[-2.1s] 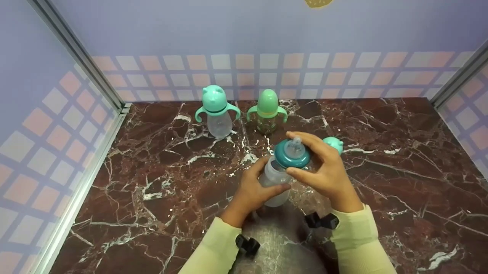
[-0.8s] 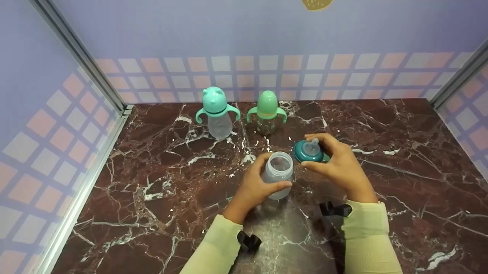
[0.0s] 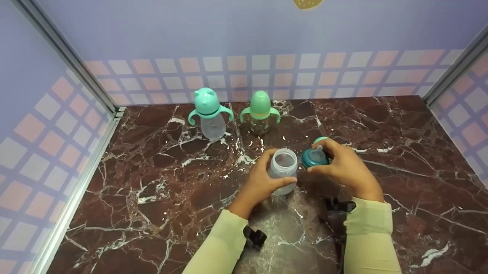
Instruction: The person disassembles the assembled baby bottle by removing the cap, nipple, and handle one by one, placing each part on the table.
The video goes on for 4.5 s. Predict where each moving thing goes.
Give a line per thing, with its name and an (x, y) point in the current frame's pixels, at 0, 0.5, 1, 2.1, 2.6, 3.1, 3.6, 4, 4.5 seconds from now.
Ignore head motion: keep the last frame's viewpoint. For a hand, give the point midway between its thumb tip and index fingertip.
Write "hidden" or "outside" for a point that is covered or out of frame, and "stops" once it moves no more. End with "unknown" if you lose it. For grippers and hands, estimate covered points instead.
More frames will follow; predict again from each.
clear plastic bottle body: (283, 171) (286, 167) (288, 164) (295, 156) (301, 154) (304, 152) stops
dark teal ring with nipple: (315, 158) (323, 159) (329, 161) (331, 164) (330, 166) stops
left hand: (287, 162) (290, 158) (292, 155) (297, 146) (303, 143) (306, 142) stops
right hand: (307, 156) (317, 158) (322, 159) (326, 162) (325, 164) stops

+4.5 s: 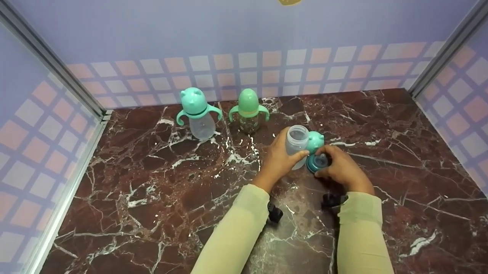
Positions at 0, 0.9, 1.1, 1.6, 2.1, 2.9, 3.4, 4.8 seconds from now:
left hand: (297, 136) (294, 138) (290, 139) (272, 136) (258, 127) (246, 119) (242, 113) (240, 104)

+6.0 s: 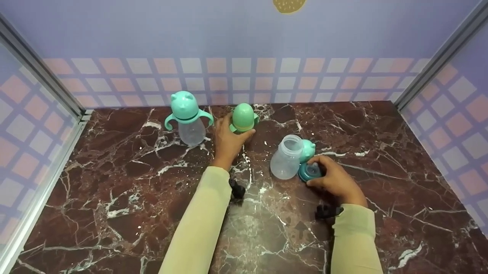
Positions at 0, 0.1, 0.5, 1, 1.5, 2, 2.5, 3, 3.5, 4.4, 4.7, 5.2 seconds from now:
baby bottle with green handles and yellow collar: (243, 131) (244, 132) (242, 134) (241, 146) (240, 159) (236, 161) (233, 160) (237, 163) (243, 168) (248, 171) (249, 171) (249, 175)
green dome cap: (243, 116) (244, 116) (242, 117) (240, 128) (239, 141) (236, 141) (232, 140) (236, 143) (243, 147) (253, 151) (252, 151) (253, 155)
left hand: (242, 119) (242, 119) (241, 122) (239, 133) (239, 145) (237, 147) (231, 146) (237, 150) (243, 152) (252, 158) (252, 158) (254, 162)
right hand: (305, 170) (305, 170) (305, 170) (305, 167) (308, 155) (307, 147) (296, 143) (276, 139) (261, 143) (245, 147) (244, 147) (244, 151)

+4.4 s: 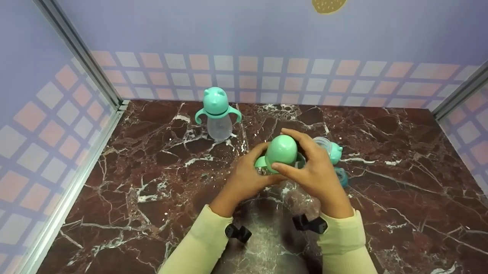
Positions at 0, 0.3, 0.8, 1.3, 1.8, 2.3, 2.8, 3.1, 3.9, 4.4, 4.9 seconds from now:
baby bottle with green handles and yellow collar: (275, 170) (275, 170) (276, 174) (279, 183) (279, 189) (278, 195) (276, 177) (272, 170) (272, 180) (274, 189) (275, 194)
green dome cap: (282, 150) (282, 150) (283, 154) (284, 162) (284, 168) (285, 174) (283, 156) (284, 150) (279, 162) (279, 169) (280, 176)
left hand: (280, 157) (280, 157) (282, 161) (282, 170) (281, 173) (278, 183) (280, 166) (279, 157) (280, 170) (279, 178) (278, 184)
right hand: (274, 145) (273, 145) (273, 150) (276, 158) (278, 164) (279, 170) (282, 153) (272, 145) (268, 159) (269, 169) (271, 176)

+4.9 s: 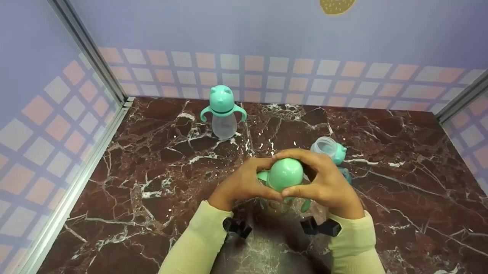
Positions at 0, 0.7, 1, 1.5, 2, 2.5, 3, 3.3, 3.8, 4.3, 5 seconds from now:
baby bottle with green handles and yellow collar: (281, 192) (282, 184) (283, 184) (279, 182) (277, 179) (277, 178) (278, 179) stops
green dome cap: (286, 174) (307, 160) (311, 159) (333, 161) (350, 163) (358, 158) (364, 150) (364, 152) (360, 157) (358, 161) (356, 163)
left hand: (284, 182) (287, 171) (289, 167) (282, 166) (279, 161) (278, 160) (280, 162) stops
right hand: (278, 174) (298, 159) (302, 158) (324, 156) (337, 156) (350, 151) (357, 143) (359, 146) (358, 150) (356, 154) (356, 155)

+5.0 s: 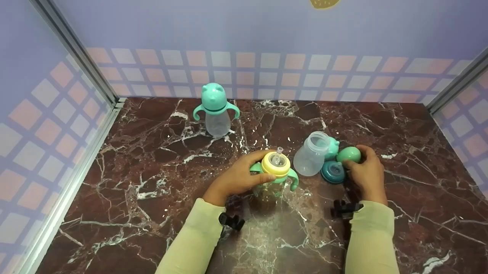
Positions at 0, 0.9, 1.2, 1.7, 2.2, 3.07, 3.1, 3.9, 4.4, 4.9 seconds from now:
baby bottle with green handles and yellow collar: (274, 177) (274, 177) (274, 176) (274, 175) (275, 175) (278, 179) (279, 179) (282, 177) (284, 177) (286, 174)
left hand: (275, 160) (275, 161) (274, 160) (274, 160) (275, 160) (281, 167) (282, 167) (281, 166) (280, 166) (285, 164)
right hand: (349, 149) (353, 145) (357, 136) (354, 132) (342, 135) (314, 145) (313, 146) (289, 159) (285, 160) (289, 156)

